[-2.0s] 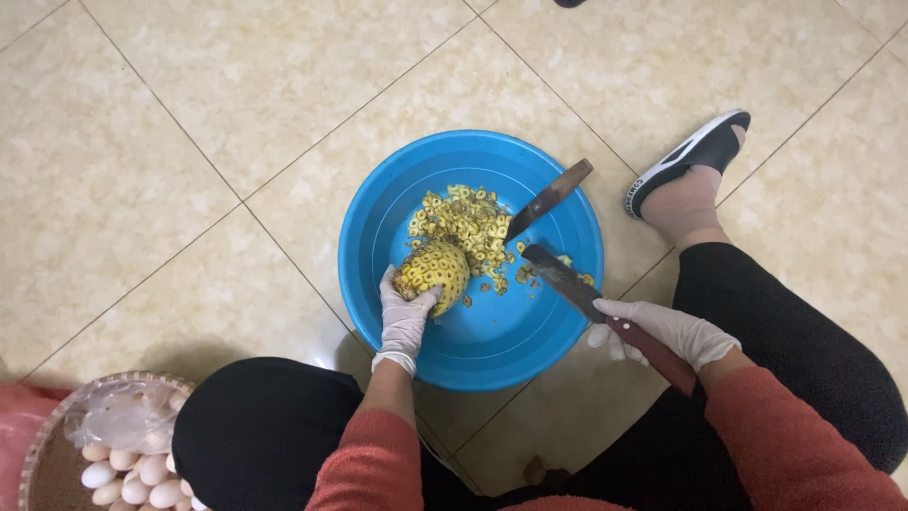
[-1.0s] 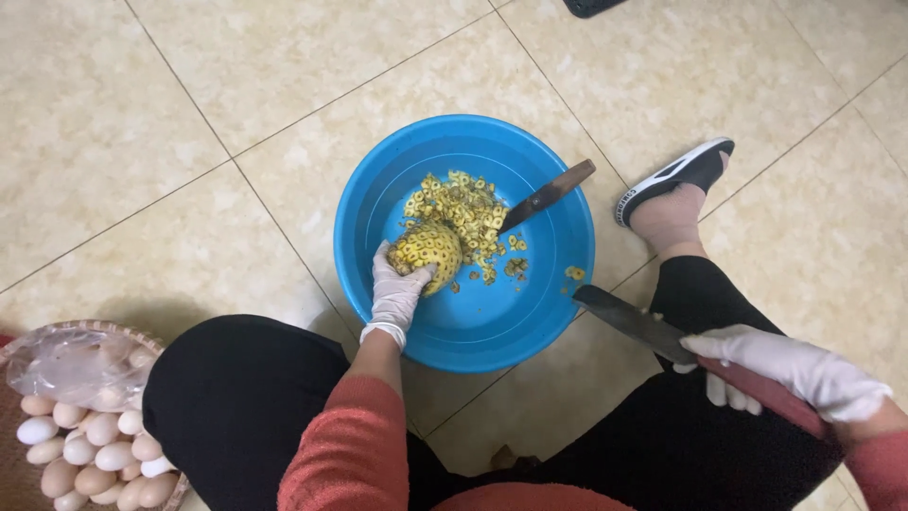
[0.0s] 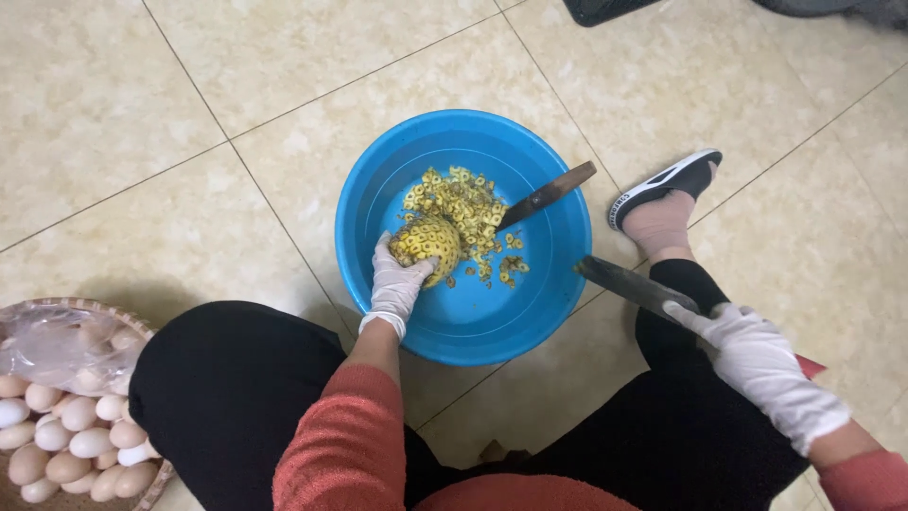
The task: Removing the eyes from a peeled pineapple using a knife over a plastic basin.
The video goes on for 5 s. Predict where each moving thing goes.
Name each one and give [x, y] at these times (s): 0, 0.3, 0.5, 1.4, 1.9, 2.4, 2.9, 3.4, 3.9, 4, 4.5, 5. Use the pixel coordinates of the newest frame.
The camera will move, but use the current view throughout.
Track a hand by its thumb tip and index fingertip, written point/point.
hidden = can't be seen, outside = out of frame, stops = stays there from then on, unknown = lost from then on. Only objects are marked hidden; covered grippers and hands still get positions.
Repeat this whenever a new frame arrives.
peeled pineapple: [427, 248] [432, 248] [432, 249] [434, 250] [435, 255] [439, 261] [429, 259] [419, 271] [423, 261] [422, 262] [424, 264] [414, 262]
knife with reddish handle: [695, 315] [709, 307] [687, 295] [634, 307] [566, 286] [500, 313] [490, 325] [484, 324] [470, 304] [463, 284] [480, 325] [462, 278]
left hand: [433, 262]/[387, 234] [440, 261]/[393, 234] [440, 263]/[391, 235] [447, 271]/[402, 235] [446, 286]/[406, 241] [451, 286]/[403, 232] [435, 285]/[390, 233] [412, 282]/[376, 256] [433, 297]/[385, 244] stops
right hand: [702, 335]/[667, 308] [712, 328]/[689, 295] [666, 303]/[686, 303] [648, 328]/[616, 302] [560, 309]/[562, 267] [499, 305]/[489, 329] [489, 311]/[479, 331] [472, 319]/[491, 327] [461, 301]/[478, 322] [458, 278]/[472, 309] [475, 321]/[488, 336] [455, 272]/[463, 302]

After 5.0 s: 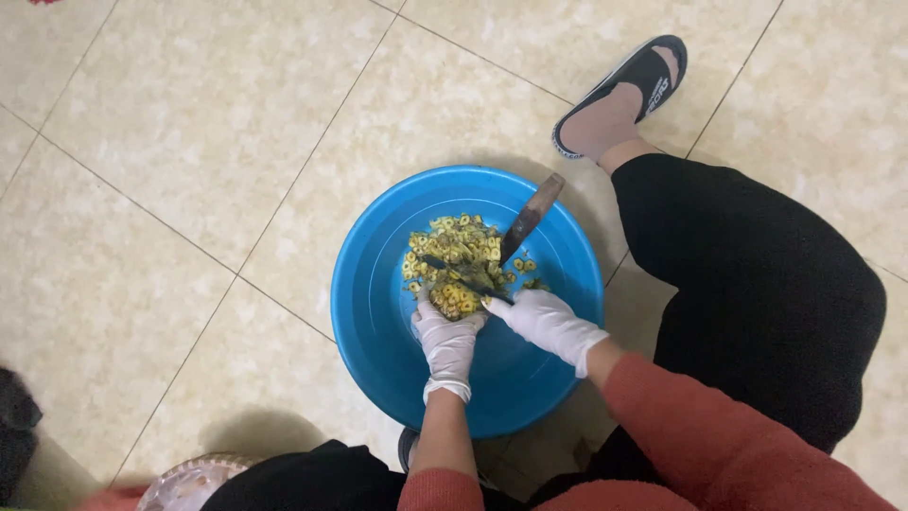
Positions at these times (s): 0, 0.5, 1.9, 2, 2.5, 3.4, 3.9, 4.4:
peeled pineapple: [457, 291] [464, 294] [459, 308] [456, 302] [458, 310] [473, 294] [482, 290] [481, 295]
knife with reddish handle: [504, 297] [507, 294] [507, 292] [511, 288] [498, 284] [522, 297] [543, 322] [529, 313]
left hand: [489, 317]/[428, 286] [486, 286]/[421, 292] [485, 330]/[417, 306] [484, 334]/[413, 304] [481, 336]/[413, 308] [498, 321]/[429, 280] [513, 293]/[445, 273] [510, 329]/[447, 281]
right hand: [491, 300]/[517, 313] [498, 296]/[525, 304] [508, 293]/[527, 329] [511, 294]/[530, 329] [493, 286]/[514, 318] [533, 309]/[543, 301] [530, 329]/[565, 314] [522, 316]/[551, 316]

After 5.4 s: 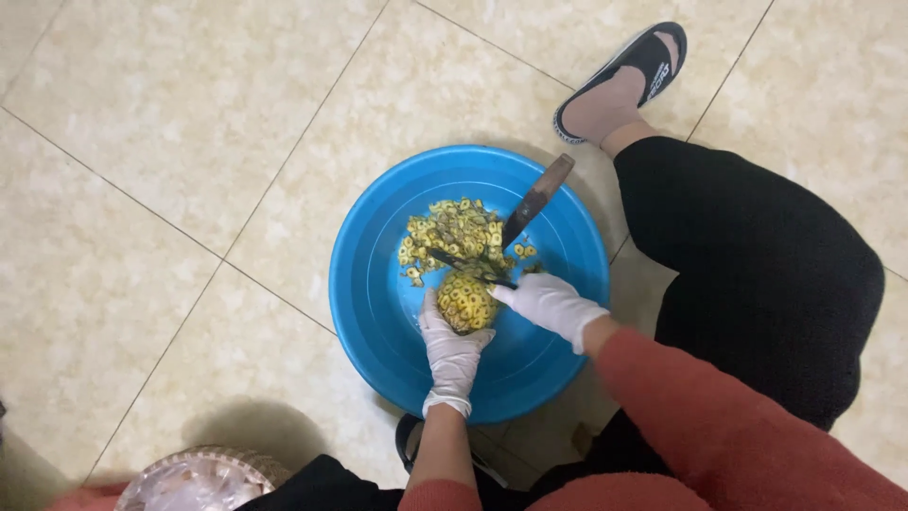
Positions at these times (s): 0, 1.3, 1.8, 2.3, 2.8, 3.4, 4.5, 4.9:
knife with reddish handle: [504, 282] [494, 273] [531, 307] [525, 303] [522, 296] [496, 272] [518, 289] [503, 281]
left hand: [496, 330]/[428, 288] [478, 342]/[420, 300] [494, 344]/[441, 285] [490, 343]/[442, 286] [490, 346]/[443, 289] [490, 349]/[436, 293] stops
right hand: [490, 282]/[518, 286] [490, 276]/[511, 310] [518, 314]/[550, 306] [508, 310]/[542, 303] [513, 305]/[529, 301] [484, 273]/[515, 306] [513, 285]/[546, 316] [493, 280]/[530, 307]

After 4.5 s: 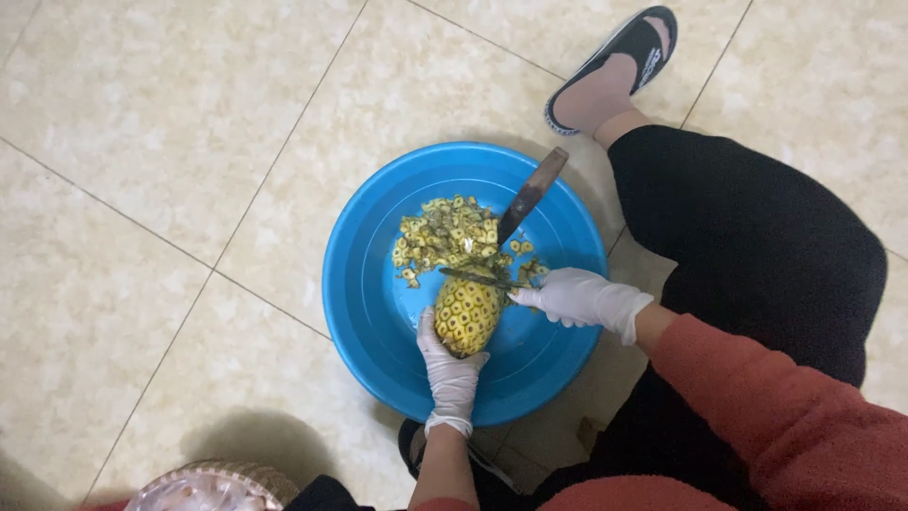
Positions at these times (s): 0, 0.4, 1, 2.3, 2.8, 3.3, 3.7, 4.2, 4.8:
peeled pineapple: [468, 311] [466, 314] [461, 307] [456, 305] [455, 300] stops
knife with reddish handle: [519, 288] [504, 280] [514, 283] [505, 280] [504, 283] [502, 286] [499, 281] [490, 261] [506, 278]
left hand: [491, 353]/[426, 304] [488, 353]/[429, 300] [482, 350]/[421, 308] [477, 347]/[416, 313] [481, 335]/[412, 314] [471, 323]/[413, 315] [470, 319]/[413, 315] [472, 323]/[416, 316] [465, 319]/[413, 314]
right hand: [514, 285]/[550, 314] [494, 280]/[533, 305] [513, 284]/[542, 319] [497, 277]/[525, 292] [507, 286]/[528, 311] [492, 286]/[520, 285] [486, 282]/[514, 280] [485, 263]/[512, 300] [500, 275]/[527, 287]

